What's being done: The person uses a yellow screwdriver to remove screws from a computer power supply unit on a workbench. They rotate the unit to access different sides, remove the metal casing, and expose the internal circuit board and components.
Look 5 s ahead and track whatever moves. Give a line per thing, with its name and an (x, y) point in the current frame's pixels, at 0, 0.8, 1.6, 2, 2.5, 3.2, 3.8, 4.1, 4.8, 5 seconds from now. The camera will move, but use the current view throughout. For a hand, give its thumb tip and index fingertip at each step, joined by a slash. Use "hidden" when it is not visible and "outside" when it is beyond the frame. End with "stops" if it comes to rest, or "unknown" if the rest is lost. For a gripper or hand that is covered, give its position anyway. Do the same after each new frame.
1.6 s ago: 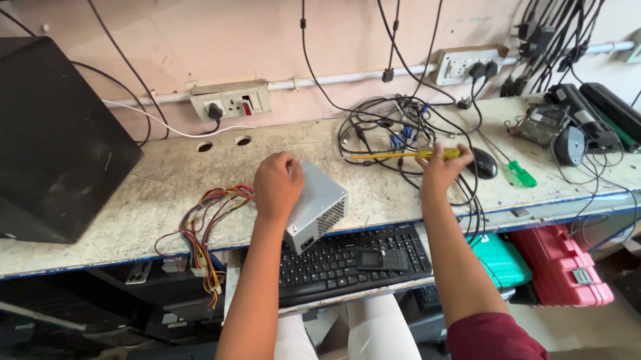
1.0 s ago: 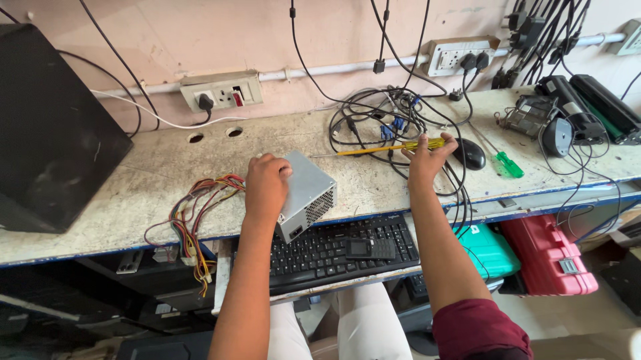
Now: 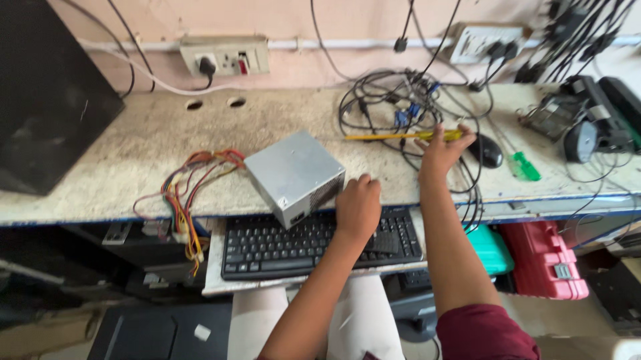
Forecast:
grey metal power supply unit: (294, 177) (291, 176) (283, 142) (286, 134) (280, 147) (292, 168) (262, 167) (257, 168) (242, 170) (239, 170)
left hand: (372, 193)/(374, 192) (300, 213)/(234, 161) (248, 125)/(257, 132) (252, 104)/(267, 116) (242, 131)/(256, 139) (313, 198)/(296, 130) (259, 198)/(238, 147) (253, 199)/(230, 151) (243, 203)/(206, 159) (243, 205)/(202, 159)

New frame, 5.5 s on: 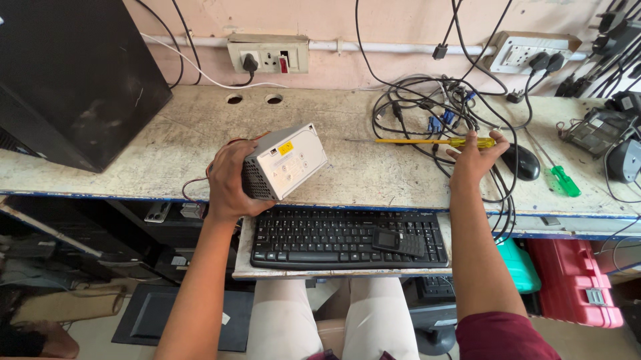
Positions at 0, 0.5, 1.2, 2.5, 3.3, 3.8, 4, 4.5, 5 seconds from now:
grey metal power supply unit: (284, 162) (282, 162) (334, 147) (340, 153) (354, 175) (347, 176) (346, 175) (344, 176) (351, 172)
long yellow screwdriver: (433, 142) (433, 141) (436, 140) (421, 138) (401, 141) (389, 141) stops
left hand: (282, 192)/(253, 148) (283, 194)/(250, 149) (355, 164)/(345, 122) (319, 196)/(309, 145) (326, 199)/(313, 158) (328, 197)/(311, 173) (328, 196)/(311, 173) (327, 196)/(310, 176) (318, 175)/(313, 166)
right hand: (472, 131)/(491, 131) (472, 131)/(491, 130) (472, 128)/(492, 127) (455, 127)/(472, 128) (434, 139)/(453, 142) (332, 188)/(362, 125) (332, 191)/(359, 127) (327, 184)/(353, 134) (371, 225)/(395, 154)

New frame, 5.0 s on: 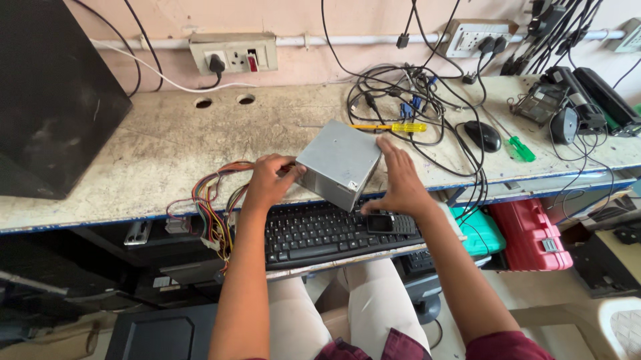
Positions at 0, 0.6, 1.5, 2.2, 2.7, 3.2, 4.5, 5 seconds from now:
grey metal power supply unit: (338, 163) (334, 149) (314, 137) (309, 142) (311, 147) (324, 143) (286, 159) (304, 180)
long yellow screwdriver: (374, 127) (374, 127) (374, 127) (377, 126) (372, 124) (373, 124) (379, 123) (390, 120)
left hand: (306, 170)/(298, 162) (285, 151)/(282, 162) (300, 163)/(276, 131) (280, 154)/(280, 136) (277, 147)/(278, 150) (358, 172)/(337, 142) (326, 148)/(293, 114) (323, 206)/(336, 155)
right hand: (363, 211)/(378, 140) (345, 178)/(365, 116) (390, 134)/(393, 113) (398, 135)/(401, 128) (397, 136)/(400, 129) (397, 135)/(400, 127) (400, 132)/(404, 126) (415, 122)/(431, 112)

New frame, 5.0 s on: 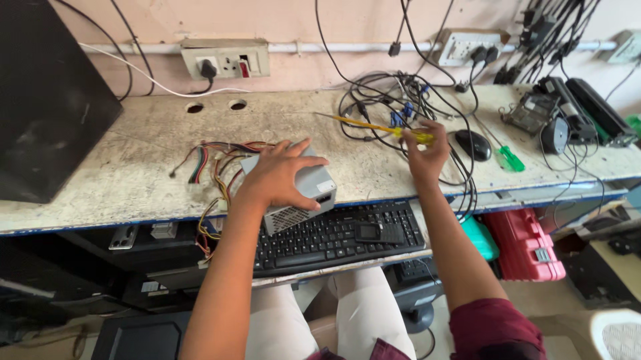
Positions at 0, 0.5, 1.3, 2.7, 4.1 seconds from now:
grey metal power supply unit: (292, 188) (293, 189) (292, 191) (292, 191) (292, 170)
long yellow screwdriver: (381, 128) (387, 101) (378, 109) (346, 132) (339, 61)
left hand: (311, 214)/(325, 163) (312, 213)/(320, 156) (313, 214)/(320, 158) (312, 209)/(319, 158) (338, 136)/(341, 141)
right hand: (406, 130)/(421, 121) outside (435, 5)/outside outside/(355, 25) outside

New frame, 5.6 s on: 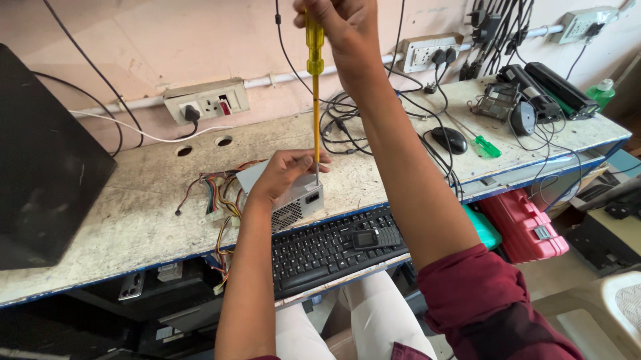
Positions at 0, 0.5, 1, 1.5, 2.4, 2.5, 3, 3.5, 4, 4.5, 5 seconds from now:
long yellow screwdriver: (316, 88) (308, 93) (314, 94) (309, 91) (306, 91) (308, 90) (301, 94) (436, 103) (422, 140) stops
left hand: (311, 158)/(323, 157) (317, 165)/(321, 165) (317, 167)/(321, 166) (319, 170)/(320, 169) (318, 170)/(322, 166) (317, 170)/(319, 167) (322, 175)/(317, 173) (317, 167)/(317, 163) (327, 182)/(324, 181) (356, 230)/(355, 230) (353, 230)/(355, 227)
right hand: outside/(305, 5) (284, 2)/(296, 7) (290, 6)/(300, 6) (305, 8)/(295, 8) (301, 43)/(290, 23) (292, 62)/(288, 40) (305, 122)/(302, 115) (414, 114)/(411, 111) (417, 136)/(412, 140) (410, 138)/(407, 141) (409, 138)/(407, 141)

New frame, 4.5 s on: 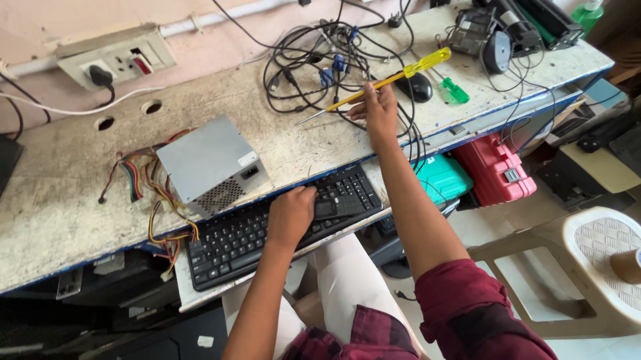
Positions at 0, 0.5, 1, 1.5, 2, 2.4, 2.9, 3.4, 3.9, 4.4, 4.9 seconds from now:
long yellow screwdriver: (381, 84) (382, 83) (382, 83) (384, 80) (386, 80) (384, 81) (385, 80) (393, 79) (301, 45) (173, 63) (182, 112)
black mobile phone: (337, 207) (337, 207) (337, 207) (337, 207) (335, 208) (280, 236) (21, 257) outside stops
left hand: (313, 194)/(313, 194) (311, 194)/(313, 190) (315, 190)/(314, 188) (319, 157)/(316, 153) (347, 227)/(331, 199) (284, 254)/(266, 230) (71, 245)/(8, 243) (181, 160)/(184, 141) (197, 166)/(174, 140) (194, 163)/(184, 149) (193, 163)/(187, 151)
right hand: (370, 83)/(368, 87) (369, 83)/(368, 86) (368, 82)/(367, 85) (368, 80)/(367, 83) (368, 81)/(367, 86) (371, 79)/(372, 82) (372, 79)/(371, 84) (385, 75)/(380, 77) (286, 58)/(281, 55) (163, 109)/(160, 92) (168, 149)/(161, 135)

